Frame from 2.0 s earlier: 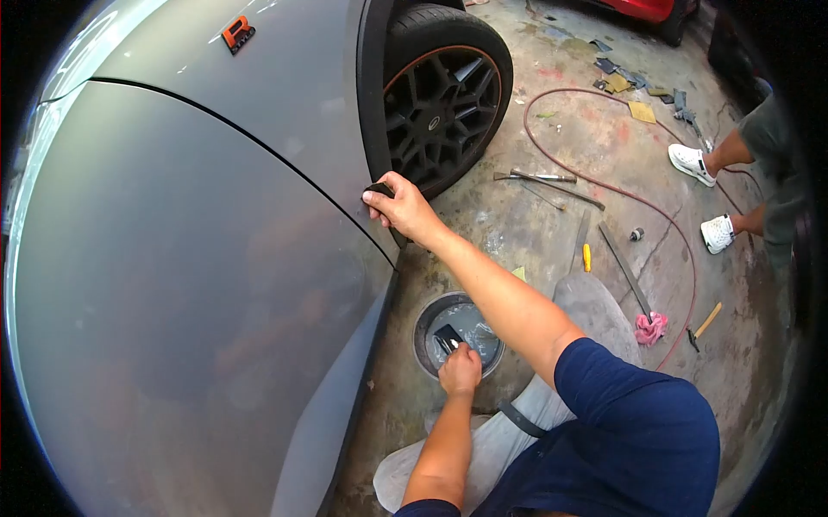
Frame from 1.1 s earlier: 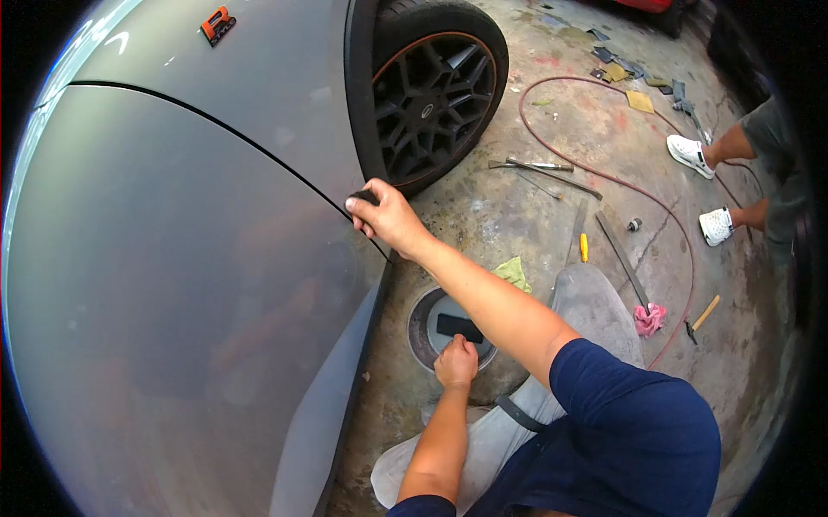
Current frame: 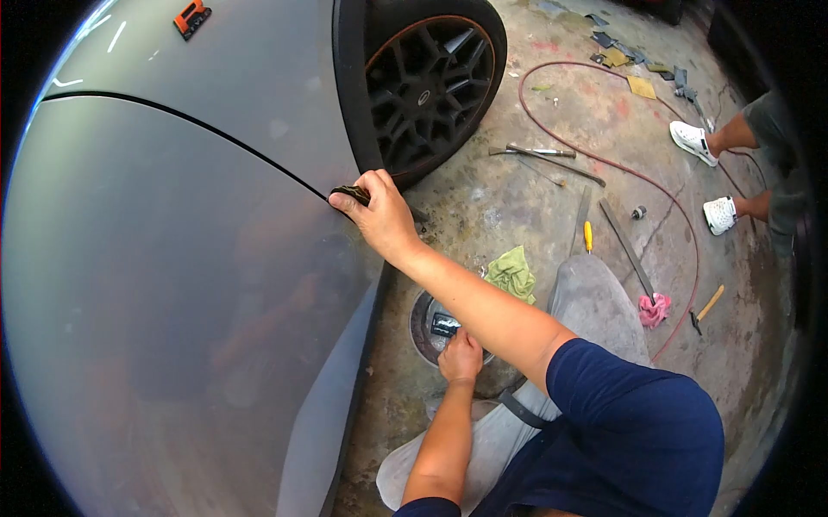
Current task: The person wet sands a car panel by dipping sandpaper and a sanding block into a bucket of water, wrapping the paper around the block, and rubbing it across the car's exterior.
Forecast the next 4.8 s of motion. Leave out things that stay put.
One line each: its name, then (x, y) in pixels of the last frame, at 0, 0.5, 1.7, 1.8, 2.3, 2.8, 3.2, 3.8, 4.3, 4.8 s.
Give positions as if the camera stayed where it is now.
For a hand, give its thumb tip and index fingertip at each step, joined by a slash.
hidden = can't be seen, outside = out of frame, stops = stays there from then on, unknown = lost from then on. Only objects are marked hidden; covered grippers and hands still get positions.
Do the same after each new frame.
sanding block wrapped in dark sandpaper: (351, 195) (356, 204) (362, 192) (341, 153) (363, 180) (364, 180) (386, 220) (456, 317) (369, 168) (346, 184)
right hand: (328, 199)/(358, 197) (332, 206)/(362, 198) (338, 197)/(365, 180) (318, 165)/(349, 147) (340, 187)/(369, 172) (341, 189)/(368, 173) (371, 225)/(391, 213) (462, 309)/(461, 307) (373, 180)/(375, 160) (354, 207)/(356, 166)

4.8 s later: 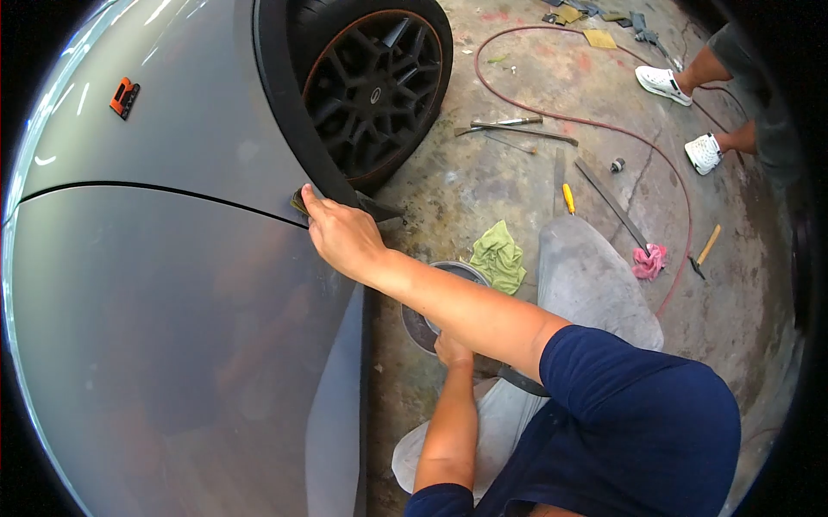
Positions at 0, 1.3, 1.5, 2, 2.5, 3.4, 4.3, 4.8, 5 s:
sanding block wrapped in dark sandpaper: (301, 202) (319, 209) (299, 187) (316, 203) (303, 184) (290, 167) (335, 199) (326, 200) (330, 204)
right hand: (314, 221)/(308, 183) (331, 230)/(321, 189) (313, 212)/(303, 165) (335, 220)/(316, 183) (323, 206)/(303, 165) (312, 190)/(290, 147) (342, 205)/(332, 175) (323, 202)/(302, 158) (328, 209)/(305, 164)

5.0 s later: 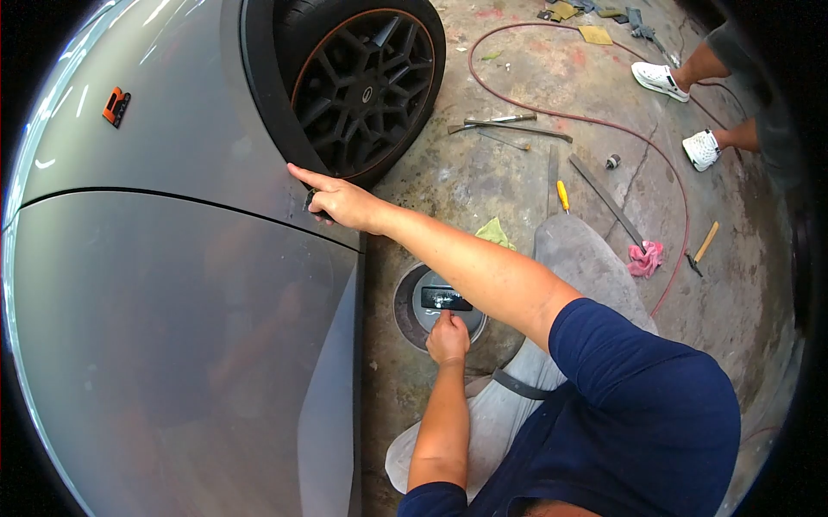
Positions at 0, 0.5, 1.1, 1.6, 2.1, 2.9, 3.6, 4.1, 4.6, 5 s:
sanding block wrapped in dark sandpaper: (316, 204) (325, 216) (303, 165) (323, 203) (360, 246) hidden hidden hidden hidden hidden
wet black rectangular sanding pad: (446, 299) (445, 299) (449, 298) (449, 298) (450, 298) (462, 316) hidden hidden (442, 297) (439, 297)
right hand: (314, 209)/(291, 165) (327, 220)/(304, 183) (283, 150)/(285, 166) (315, 195)/(296, 177) (359, 249)/(353, 243) (449, 299)/(443, 294) (447, 297)/(444, 292) (448, 297)/(444, 290) (446, 294)/(441, 288) (450, 296)/(449, 290)

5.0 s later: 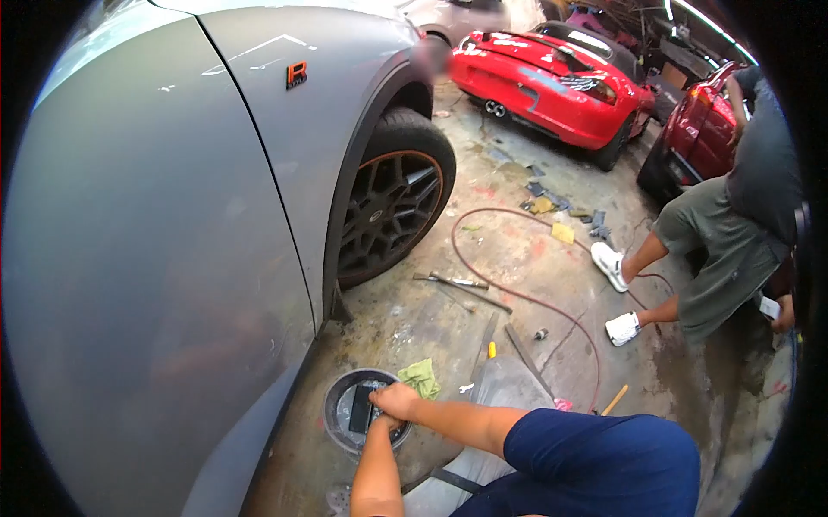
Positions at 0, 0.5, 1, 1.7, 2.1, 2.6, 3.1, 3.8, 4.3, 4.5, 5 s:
sanding block wrapped in dark sandpaper: hidden (372, 404) (372, 404) (373, 413) (370, 414) (372, 338) (304, 299) (288, 305) (293, 311) (299, 295) (304, 302)
left hand: (399, 410)/(394, 404) (374, 427)/(370, 430) (371, 420)/(366, 420) (374, 419)/(363, 402) (361, 406)/(359, 399) (362, 419)/(360, 413) (367, 420)/(363, 410) (365, 419)/(361, 411) (364, 420)/(361, 411) (360, 426)/(356, 416) (359, 427)/(344, 414)
right hand: (382, 404)/(381, 400) (377, 404)/(374, 399) (382, 404)/(374, 397) (377, 415)/(371, 406) (372, 432)/(367, 411) (366, 334)/(364, 333) (292, 305)/(314, 283) (275, 319)/(305, 285) (279, 325)/(304, 287) (282, 313)/(308, 272) (284, 320)/(303, 279)

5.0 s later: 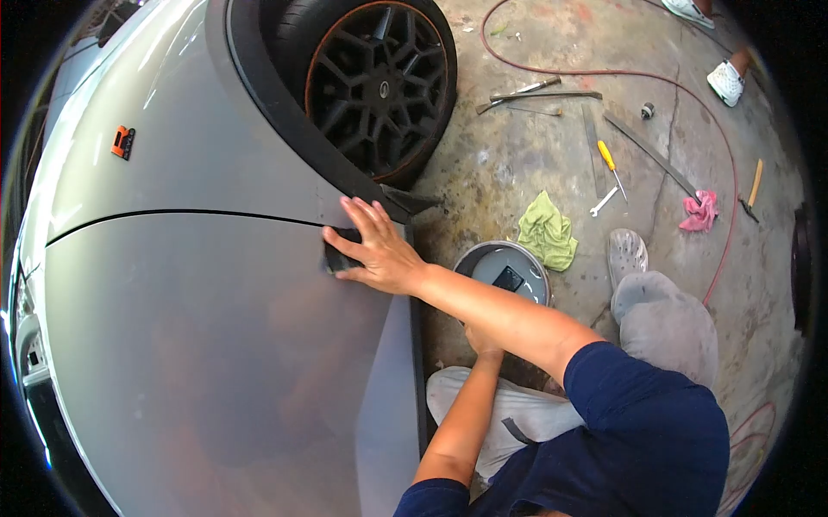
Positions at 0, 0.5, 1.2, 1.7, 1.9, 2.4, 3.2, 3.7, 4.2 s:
sanding block wrapped in dark sandpaper: (342, 249) (324, 242) (332, 243) (325, 252) (333, 275) (318, 245) (479, 281) (444, 213) (405, 211)
wet black rectangular sanding pad: (507, 280) (510, 282) (510, 283) (505, 288) (506, 288) (505, 290) (498, 301) (513, 297) (500, 303)
right hand: (338, 278)/(320, 234) (326, 272)/(303, 226) (333, 274)/(310, 231) (317, 277)/(310, 227) (323, 297)/(317, 251) (316, 264)/(313, 223) (491, 281)/(487, 276) (436, 234)/(438, 212) (399, 224)/(395, 212)

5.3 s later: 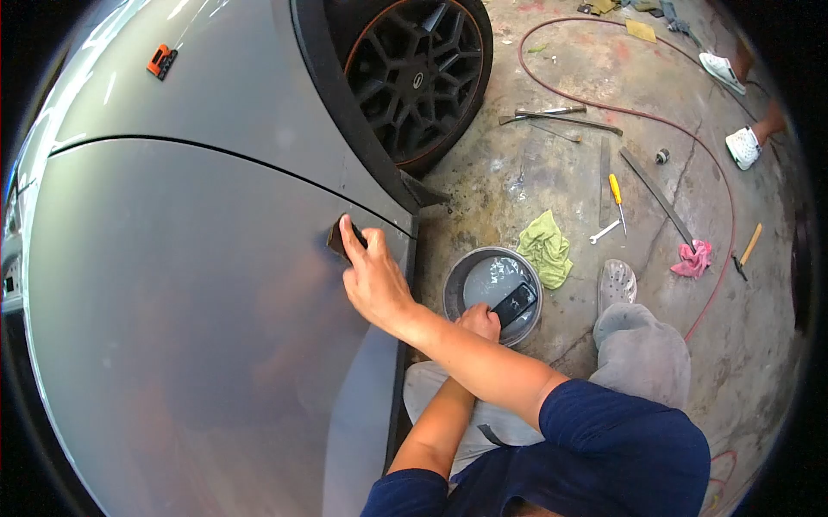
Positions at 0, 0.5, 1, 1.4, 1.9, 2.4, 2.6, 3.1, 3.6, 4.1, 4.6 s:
sanding block wrapped in dark sandpaper: (344, 239) (341, 214) (362, 227) (353, 224) (353, 228) (340, 226) (338, 226) (334, 236) (335, 234) (339, 219) (361, 224)
right hand: (352, 267)/(348, 215) (358, 228)/(329, 189) (372, 234)/(345, 203) (367, 240)/(339, 202) (369, 245)/(345, 203) (358, 256)/(345, 200) (354, 255)/(343, 198) (352, 266)/(343, 212) (356, 263)/(343, 208) (363, 231)/(330, 196) (379, 231)/(343, 203)

